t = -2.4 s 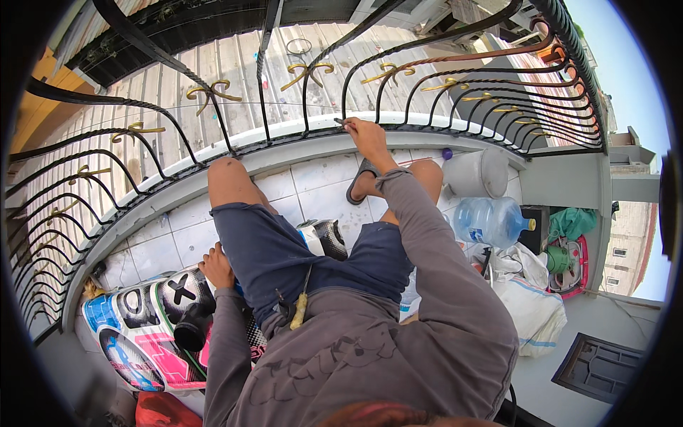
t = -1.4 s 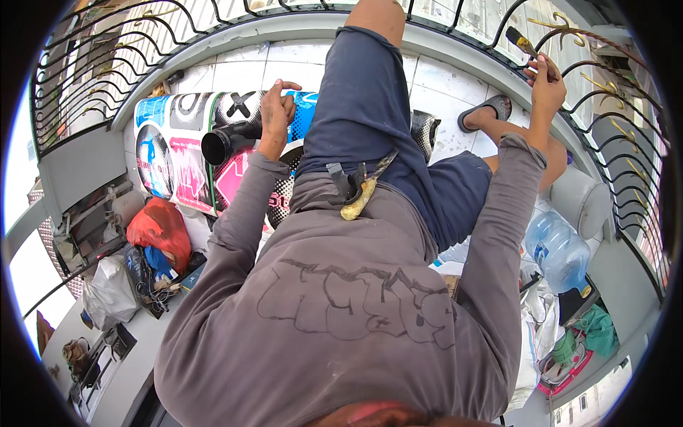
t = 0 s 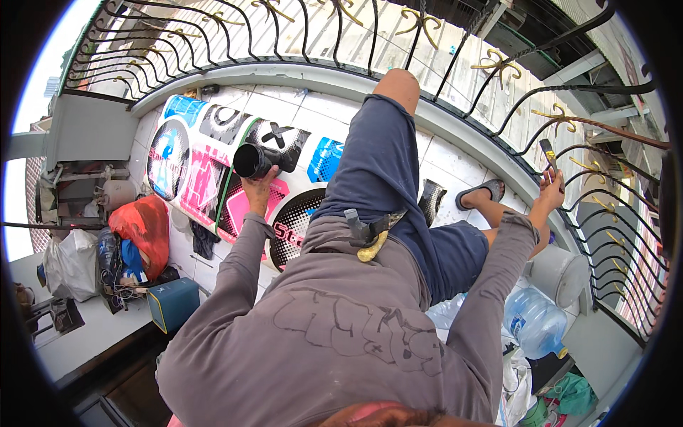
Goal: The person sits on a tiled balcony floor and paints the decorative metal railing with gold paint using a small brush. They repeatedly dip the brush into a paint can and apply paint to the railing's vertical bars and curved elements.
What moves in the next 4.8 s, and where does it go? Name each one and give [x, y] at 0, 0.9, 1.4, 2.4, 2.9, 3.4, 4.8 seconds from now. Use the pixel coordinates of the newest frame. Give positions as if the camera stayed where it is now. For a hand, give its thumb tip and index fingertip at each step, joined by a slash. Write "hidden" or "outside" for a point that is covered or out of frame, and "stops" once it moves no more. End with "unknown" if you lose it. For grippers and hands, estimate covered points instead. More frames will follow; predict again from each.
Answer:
paintbrush with brown handle and yellow band: [552, 160] [603, 225] [579, 258] [622, 242] [598, 227] [599, 213] [600, 222]
black paint can: [254, 161] [419, 83] [585, 191] [585, 206] [583, 210] [584, 196] [583, 195]
left hand: [277, 169]/[254, 157] [426, 125]/[426, 70] [569, 217]/[587, 182] [571, 222]/[583, 197] [566, 222]/[582, 198] [568, 207]/[585, 178] [566, 204]/[584, 178]
right hand: [559, 171]/[557, 169] [596, 249]/[596, 241] [578, 280]/[578, 271] [630, 249]/[624, 246] [606, 223]/[600, 225] [601, 213]/[601, 215] [607, 226]/[602, 227]

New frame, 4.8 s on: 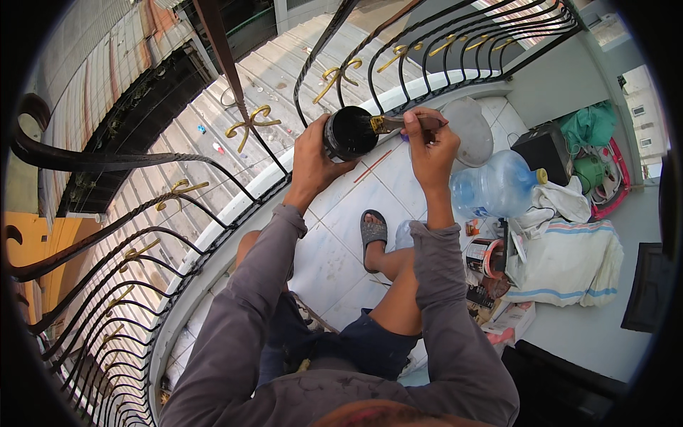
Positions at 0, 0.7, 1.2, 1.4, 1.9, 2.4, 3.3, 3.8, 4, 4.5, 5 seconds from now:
paintbrush with brown handle and yellow band: [397, 124] [376, 140] [412, 119] [412, 119] [393, 129] [389, 125] [380, 144] [407, 116] [410, 117] stops
right hand: [407, 115]/[407, 119] [380, 133]/[380, 126] [434, 113]/[424, 116] [437, 111]/[426, 114] [391, 130]/[396, 125] [382, 127]/[388, 120] [388, 146]/[392, 143] [425, 113]/[418, 116] [420, 113]/[418, 117] [430, 116]/[424, 123] [432, 111]/[426, 114]

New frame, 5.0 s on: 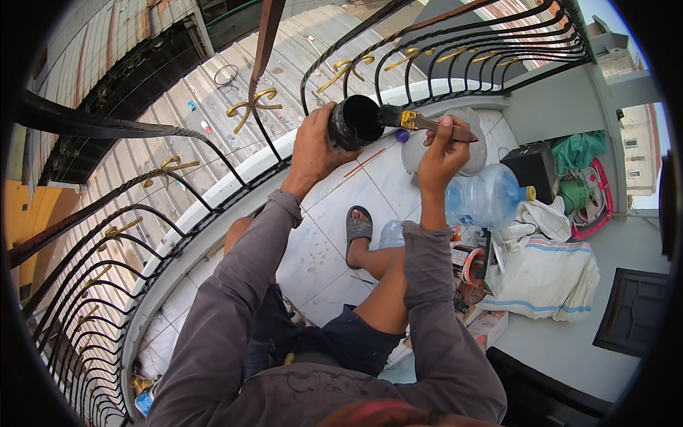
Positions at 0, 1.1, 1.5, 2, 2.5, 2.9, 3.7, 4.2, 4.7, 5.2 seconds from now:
paintbrush with brown handle and yellow band: [426, 124] [421, 125] [419, 131] [395, 184] [413, 180] [467, 43] outside outside [406, 30] [427, 34]
black paint can: [355, 123] [358, 122] [354, 129] [309, 190] [291, 192] [288, 193] [281, 194] stops
left hand: [357, 152]/[336, 105] [361, 153]/[339, 106] [360, 160]/[336, 113] [325, 224]/[292, 175] [309, 227]/[277, 178] unknown
right hand: [445, 119]/[437, 121] [450, 115]/[437, 121] [430, 124]/[431, 126] [410, 189]/[407, 183] [429, 189]/[426, 179] [490, 61]/[487, 62] [464, 3]/[471, 16] [454, 11]/[464, 23] [417, 20]/[431, 30] [429, 41]/[428, 44]

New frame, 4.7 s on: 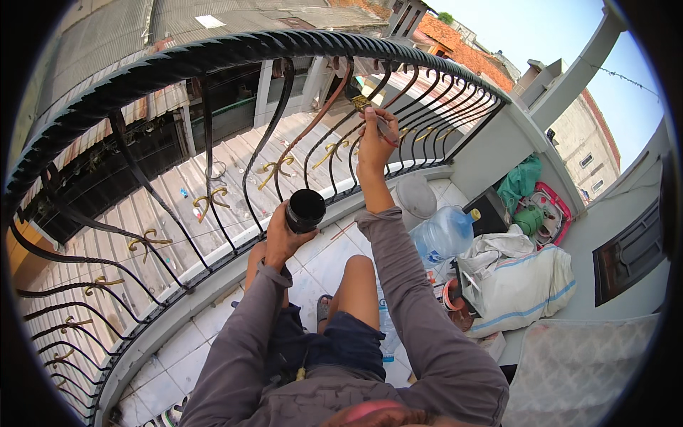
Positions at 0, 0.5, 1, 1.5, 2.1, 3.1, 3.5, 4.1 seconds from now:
paintbrush with brown handle and yellow band: [369, 111] [376, 110] [357, 119] [356, 124] [350, 120] [366, 123] stops
black paint can: [305, 210] [304, 211] [304, 209] [303, 209] [300, 208] [283, 210] stops
left hand: [316, 233]/[293, 202] [316, 232]/[294, 202] [316, 232]/[295, 202] [315, 230]/[293, 201] [313, 228]/[290, 201] [301, 228]/[281, 205] stops
right hand: [373, 106]/[378, 110] [377, 112]/[377, 115] [358, 119]/[361, 118] [352, 127]/[355, 119] [348, 129]/[347, 117] [362, 126]/[361, 121] [356, 118]/[356, 113] [365, 120]/[360, 118]

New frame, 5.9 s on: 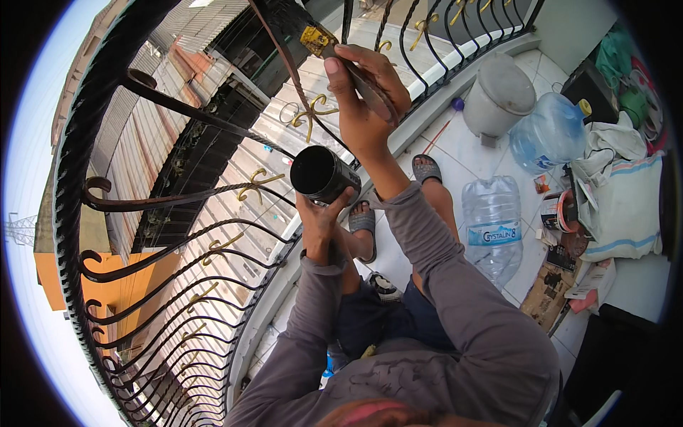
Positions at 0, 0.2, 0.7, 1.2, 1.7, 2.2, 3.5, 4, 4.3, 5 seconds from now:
paintbrush with brown handle and yellow band: [335, 56] [330, 68] [335, 60] [327, 71] [338, 67] [340, 63] [344, 57] [339, 57] [329, 77] [320, 81]
right hand: [328, 63]/[334, 54] [321, 72]/[329, 62] [331, 69]/[340, 56] [324, 70]/[328, 59] [333, 68]/[339, 59] [335, 71]/[341, 61] [344, 60]/[343, 60] [341, 60]/[340, 56] [323, 80]/[324, 72] [317, 87]/[315, 81]

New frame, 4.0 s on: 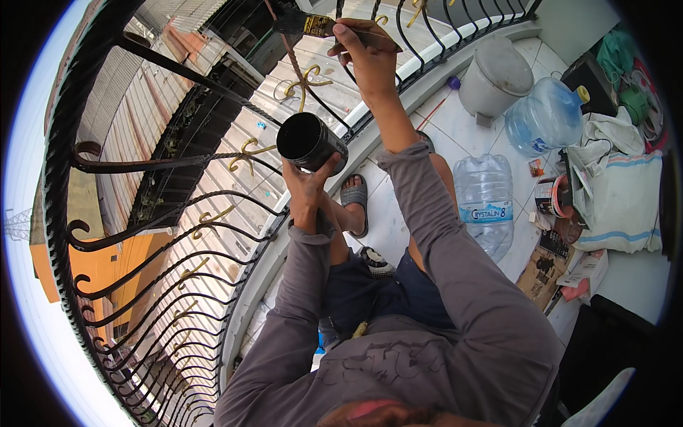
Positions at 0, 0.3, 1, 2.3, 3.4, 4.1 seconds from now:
paintbrush with brown handle and yellow band: [333, 29] [323, 48] [313, 52] [335, 32] [333, 22] [340, 32]
left hand: [339, 157]/[305, 137] [339, 157]/[304, 138] [337, 157]/[301, 139] [329, 157]/[294, 139] [326, 152]/[299, 131] [334, 155]/[306, 135]
right hand: [335, 31]/[335, 28] [316, 50]/[317, 44] [310, 57]/[309, 52] [334, 35]/[331, 29] [333, 26]/[332, 26] [340, 30]/[338, 30]

